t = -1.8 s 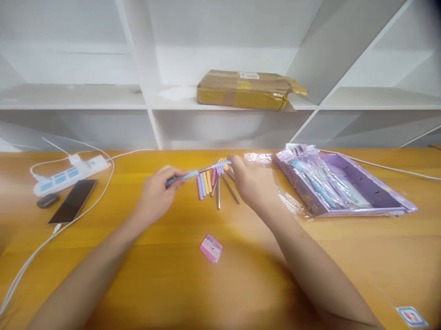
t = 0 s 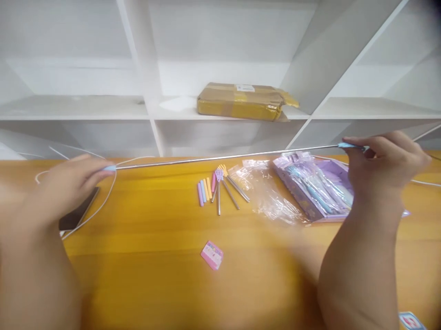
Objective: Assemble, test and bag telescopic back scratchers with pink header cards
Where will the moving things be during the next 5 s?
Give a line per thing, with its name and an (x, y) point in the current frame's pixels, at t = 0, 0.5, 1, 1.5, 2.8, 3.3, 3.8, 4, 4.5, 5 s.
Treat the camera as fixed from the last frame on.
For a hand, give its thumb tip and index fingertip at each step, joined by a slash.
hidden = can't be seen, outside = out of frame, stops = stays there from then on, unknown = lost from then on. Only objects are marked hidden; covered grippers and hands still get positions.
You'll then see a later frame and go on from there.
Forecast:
blue telescopic back scratcher: (224, 158) (216, 148) (219, 151) (219, 150) (222, 140) (222, 151) (192, 183) (198, 191) (202, 210) (198, 220)
left hand: (101, 168)/(108, 168) (107, 157)/(92, 165) (110, 163)/(97, 171) (108, 162)/(94, 168) (85, 151)/(96, 148) (126, 166)/(136, 162) (184, 186)/(184, 187) (189, 192)/(187, 192) (197, 211)/(194, 208) (156, 220)/(159, 217)
right hand: (342, 139)/(347, 141) (329, 144)/(324, 140) (331, 147)/(323, 143) (327, 147)/(325, 141) (364, 141)/(354, 134) (298, 152)/(286, 148) (223, 183)/(217, 185) (220, 193)/(221, 193) (223, 218)/(227, 219) (261, 222)/(250, 220)

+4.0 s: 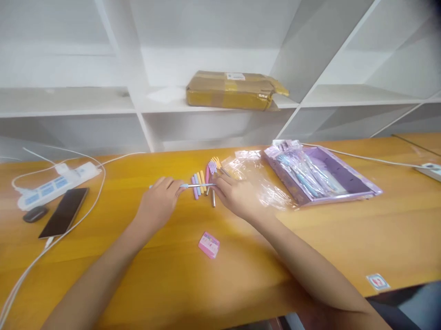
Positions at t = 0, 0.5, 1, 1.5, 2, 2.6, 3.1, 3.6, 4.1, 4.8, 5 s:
blue telescopic back scratcher: (192, 186) (198, 205) (193, 216) (220, 262) (223, 222) (190, 195) (183, 223) (184, 218) (179, 218) (179, 223) (181, 224)
clear plastic bag: (261, 185) (261, 185) (261, 185) (261, 185) (261, 185) (261, 185) (247, 178) (250, 182) (274, 166) (164, 216) (169, 216)
left hand: (182, 188)/(180, 188) (192, 206)/(189, 203) (151, 220)/(153, 216) (23, 296)/(32, 285) (103, 248)/(109, 241) (188, 191)/(187, 201) (180, 227)/(186, 234) (181, 225)/(189, 205) (180, 232)/(187, 234) (193, 249)/(191, 254) (195, 256)/(192, 259)
right hand: (214, 186)/(215, 186) (219, 211)/(222, 211) (254, 211)/(244, 211) (392, 238)/(370, 233) (331, 217)/(326, 212) (209, 199)/(212, 200) (259, 180)/(268, 179) (265, 182)/(267, 179) (286, 163)/(280, 167) (187, 213)/(187, 217) (180, 216)/(181, 222)

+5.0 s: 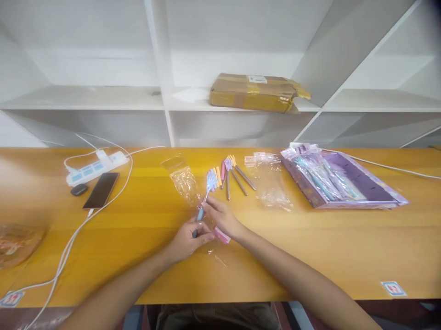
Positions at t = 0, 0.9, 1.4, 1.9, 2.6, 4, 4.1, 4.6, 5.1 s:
blue telescopic back scratcher: (203, 207) (217, 215) (217, 218) (205, 213) (187, 211) (202, 212) (203, 212) (200, 211) (203, 215)
clear plastic bag: (193, 199) (148, 195) (157, 195) (157, 196) (168, 204) (201, 210) stops
left hand: (214, 234)/(209, 239) (183, 201)/(179, 209) (190, 207)/(187, 207) (192, 209)/(188, 208) (199, 214)/(198, 214) (209, 231)/(214, 240) (215, 241)/(216, 243) (217, 246)/(215, 249) (214, 244)/(216, 254)
right hand: (204, 199)/(203, 206) (222, 217)/(220, 218) (220, 219)/(216, 219) (219, 220)/(219, 217) (220, 220)/(223, 232) (215, 241)/(214, 238) (215, 242)/(214, 237) (213, 240)/(212, 230) (212, 240)/(226, 247)

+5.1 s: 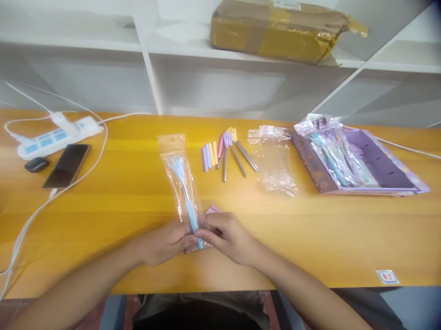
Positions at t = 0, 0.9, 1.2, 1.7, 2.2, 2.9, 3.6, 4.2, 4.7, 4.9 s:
blue telescopic back scratcher: (188, 202) (196, 198) (194, 199) (197, 204) (195, 195) (196, 200) (177, 234) (185, 253) stops
clear plastic bag: (184, 192) (196, 192) (193, 191) (196, 191) (193, 182) (194, 187) (178, 227) (185, 246) stops
left hand: (199, 239)/(201, 247) (194, 232)/(189, 247) (193, 230)/(184, 245) (194, 238)/(206, 241) (195, 228)/(201, 233) (191, 228)/(194, 236) (173, 190)/(172, 181) (188, 207)/(193, 193) (185, 203)/(190, 193) (184, 201)/(186, 192)
right hand: (197, 233)/(213, 240) (200, 233)/(199, 246) (202, 230)/(211, 245) (205, 243)/(208, 244) (202, 230)/(209, 234) (204, 227)/(206, 234) (201, 243)/(209, 244) (216, 218)/(210, 207) (216, 203)/(216, 204) (220, 196)/(220, 200)

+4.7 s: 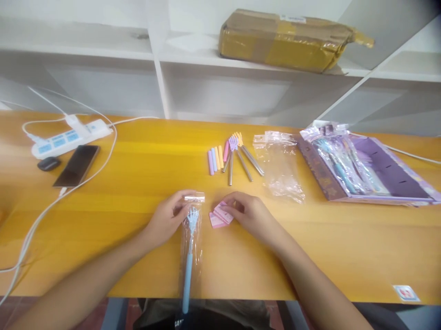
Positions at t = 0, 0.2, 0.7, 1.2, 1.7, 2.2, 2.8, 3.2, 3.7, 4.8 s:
blue telescopic back scratcher: (189, 257) (189, 257) (188, 262) (182, 272) (184, 274) (187, 274) (190, 275) (191, 276) (194, 278) (194, 286)
clear plastic bag: (191, 249) (190, 250) (189, 254) (183, 260) (186, 259) (190, 263) (194, 263) (194, 263) (196, 265) (196, 273)
pink header card: (223, 213) (225, 208) (217, 213) (213, 213) (208, 209) (211, 200) (214, 203) (209, 206) (206, 216) (205, 223)
left hand: (192, 205)/(196, 195) (190, 204)/(193, 194) (188, 202)/(189, 191) (187, 202)/(188, 208) (192, 208)/(201, 203) (190, 203)/(206, 203) (182, 196)/(211, 203) (181, 196)/(211, 201) (181, 199)/(211, 202) (204, 234)/(208, 196)
right hand: (222, 206)/(222, 207) (227, 199)/(226, 203) (221, 208)/(218, 202) (216, 216)/(214, 203) (218, 208)/(218, 211) (217, 204)/(219, 199) (223, 205)/(222, 203) (221, 206)/(217, 204) (220, 212)/(211, 211) (215, 217)/(211, 212)

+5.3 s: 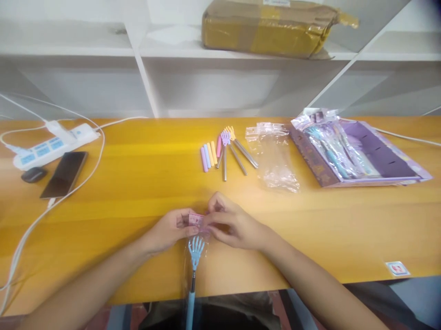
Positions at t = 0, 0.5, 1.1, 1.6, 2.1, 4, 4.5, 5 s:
blue telescopic back scratcher: (192, 286) (193, 287) (195, 285) (205, 288) (209, 276) (335, 148) hidden hidden
clear plastic bag: (194, 273) (195, 273) (196, 272) (206, 274) (207, 264) (333, 145) hidden hidden
pink header card: (198, 222) (199, 223) (198, 220) (205, 229) (198, 213) (311, 115) hidden hidden
left hand: (202, 230)/(201, 224) (202, 231)/(200, 225) (202, 223)/(194, 224) (203, 235)/(203, 232) (208, 257)/(209, 249) (195, 233)/(205, 228) (145, 181)/(147, 189) (184, 150)/(189, 153)
right hand: (210, 229)/(202, 229) (214, 233)/(207, 235) (202, 228)/(215, 233) (216, 236)/(222, 242) (218, 258)/(213, 251) (333, 138)/(332, 140) (290, 157)/(284, 164) (299, 151)/(292, 157)

